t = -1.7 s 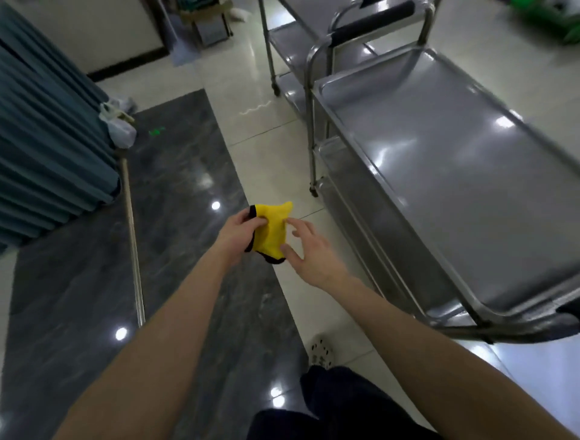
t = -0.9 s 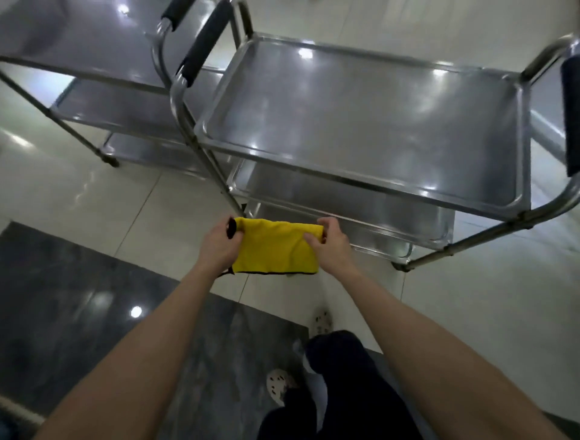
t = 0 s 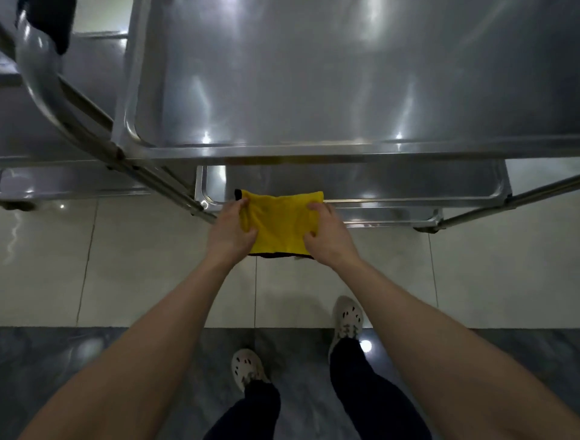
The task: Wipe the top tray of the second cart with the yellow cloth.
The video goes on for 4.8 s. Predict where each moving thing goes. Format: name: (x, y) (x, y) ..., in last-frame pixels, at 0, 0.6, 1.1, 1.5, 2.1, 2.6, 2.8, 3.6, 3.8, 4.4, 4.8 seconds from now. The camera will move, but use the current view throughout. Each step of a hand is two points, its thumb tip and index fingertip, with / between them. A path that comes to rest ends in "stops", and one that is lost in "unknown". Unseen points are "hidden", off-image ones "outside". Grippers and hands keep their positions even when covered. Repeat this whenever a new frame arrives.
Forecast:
yellow cloth with black trim: (280, 223) (268, 191) (266, 192) (268, 165) (242, 157) (322, 161) (325, 141) (287, 172) (301, 174) (302, 139) (231, 151)
left hand: (255, 226)/(245, 198) (226, 191)/(224, 184) (185, 177)/(187, 189) (186, 172)/(188, 192) (183, 164)/(189, 179) (186, 164)/(192, 178) (187, 163)/(193, 175) (189, 163)/(196, 177) (190, 163)/(198, 174) (190, 162)/(193, 180) (183, 162)/(188, 179)
right hand: (308, 235)/(308, 207) (245, 194)/(253, 177) (238, 196)/(252, 170) (237, 168)/(254, 140) (212, 163)/(217, 138) (295, 160)/(311, 139) (292, 137)/(317, 117) (262, 174)/(269, 150) (270, 173)/(288, 150) (271, 141)/(287, 118) (213, 164)/(205, 145)

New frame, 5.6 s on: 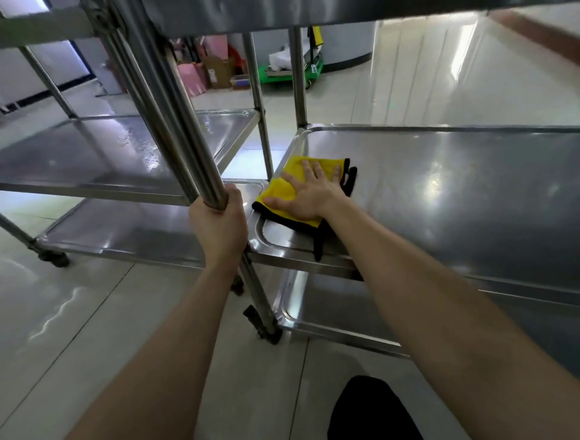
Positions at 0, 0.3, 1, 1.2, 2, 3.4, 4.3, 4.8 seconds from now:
yellow cloth with black trim: (306, 191) (348, 225) (455, 214) (422, 192) (510, 239) (569, 207) outside outside
left hand: (229, 186)/(228, 211) (231, 184)/(238, 208) (360, 227)/(350, 189) (362, 208)/(355, 199) (338, 213)/(333, 197) (446, 220)/(431, 209) (542, 232)/(514, 217) (542, 231)/(517, 210)
right hand: (266, 198)/(284, 171) (315, 236)/(320, 201) (416, 215)/(435, 185) (386, 192)/(405, 166) (494, 242)/(501, 213) (550, 205)/(550, 182) outside outside

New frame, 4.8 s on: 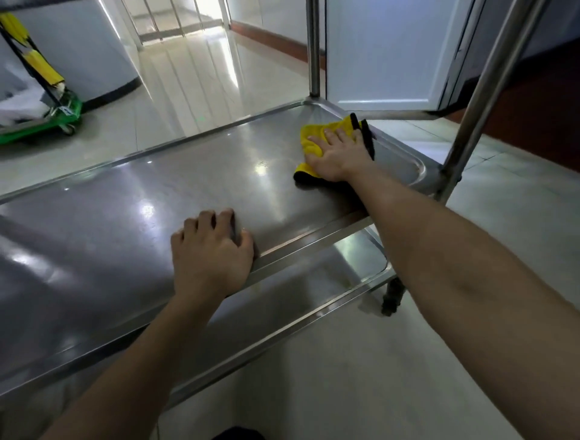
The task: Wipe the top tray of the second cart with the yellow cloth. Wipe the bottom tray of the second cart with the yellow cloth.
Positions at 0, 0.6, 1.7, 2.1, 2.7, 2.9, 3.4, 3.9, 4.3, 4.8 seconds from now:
yellow cloth with black trim: (333, 149) (357, 151) (263, 176) (184, 241) (189, 241) (161, 217) (57, 256) (53, 305) (49, 328) outside
left hand: (243, 229)/(229, 215) (250, 223)/(234, 212) (133, 249)/(135, 248) (117, 249)/(114, 250) (20, 305)/(3, 304) (15, 305)/(0, 297) outside/(0, 297) outside outside outside/(60, 417)
right hand: (306, 153)/(312, 136) (342, 153)/(343, 136) (235, 186)/(238, 162) (158, 256)/(152, 228) (156, 261)/(159, 226) (123, 235)/(137, 203) (23, 278)/(25, 249) (18, 378)/(38, 289) (43, 370)/(17, 334) outside/(96, 417)

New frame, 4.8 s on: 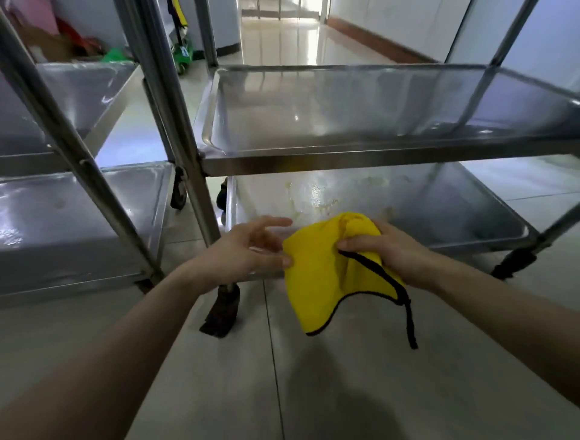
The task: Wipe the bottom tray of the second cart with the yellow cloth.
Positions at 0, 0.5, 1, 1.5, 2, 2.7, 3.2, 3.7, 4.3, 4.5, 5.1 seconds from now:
yellow cloth with black trim: (335, 269) (299, 246) (306, 237) (297, 246) (302, 244) (260, 232) (336, 234) (269, 219) (321, 241) (321, 241) (337, 237)
left hand: (290, 262)/(293, 226) (275, 223)/(268, 223) (274, 225)/(272, 219) (275, 279)/(261, 292) (223, 209)/(221, 222) (222, 215)/(222, 233) (223, 215)/(219, 227) (221, 217)/(222, 231) (227, 212)/(218, 222) (252, 261)/(224, 271) (303, 236)/(288, 223)
right hand: (340, 245)/(331, 229) (312, 230)/(316, 229) (348, 207)/(334, 213) (302, 248)/(311, 247) (277, 254)/(282, 229) (238, 242)/(243, 219) (318, 239)/(320, 219) (244, 227)/(254, 206) (303, 248)/(303, 227) (304, 250)/(304, 226) (323, 241)/(319, 223)

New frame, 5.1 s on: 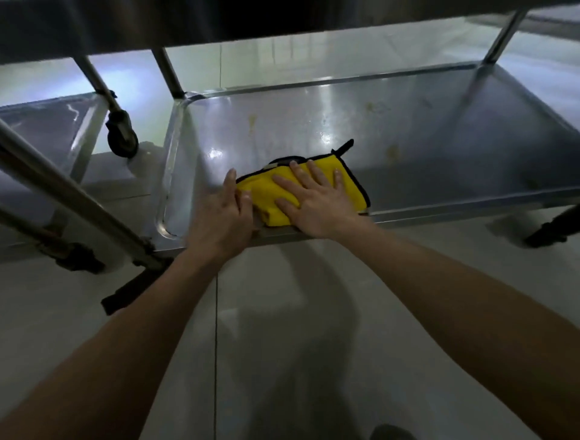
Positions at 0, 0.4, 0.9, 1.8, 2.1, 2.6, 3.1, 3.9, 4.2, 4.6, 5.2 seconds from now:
yellow cloth with black trim: (302, 191) (401, 166) (345, 162) (354, 165) (290, 164) (375, 194) (391, 193) (542, 153) (400, 152) (541, 141) (466, 150)
left hand: (246, 190)/(230, 171) (281, 220)/(243, 190) (284, 225)/(242, 188) (282, 224)/(239, 189) (284, 225)/(238, 188) (328, 223)/(299, 176) (367, 236)/(338, 196) (433, 219)/(384, 172) (427, 222)/(384, 174) stops
right hand: (279, 196)/(279, 170) (366, 162)/(383, 144) (321, 164)/(324, 143) (320, 171)/(328, 146) (263, 177)/(261, 152) (396, 165)/(400, 144) (366, 203)/(370, 172) (510, 148)/(526, 136) (378, 158)/(385, 137) (507, 135)/(523, 125) (451, 154)/(448, 135)

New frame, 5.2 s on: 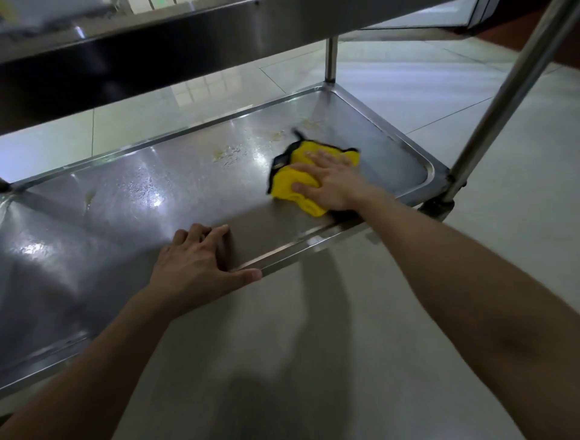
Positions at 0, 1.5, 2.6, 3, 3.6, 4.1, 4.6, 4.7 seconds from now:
yellow cloth with black trim: (312, 175) (267, 235) (159, 267) (102, 257) (4, 357) (21, 345) outside outside
left hand: (262, 271)/(229, 222) (156, 318)/(132, 251) outside outside outside outside outside outside
right hand: (294, 185)/(296, 163) (234, 264)/(245, 214) (129, 321)/(133, 249) (48, 304)/(80, 237) (3, 425)/outside (43, 363)/(3, 332) outside outside

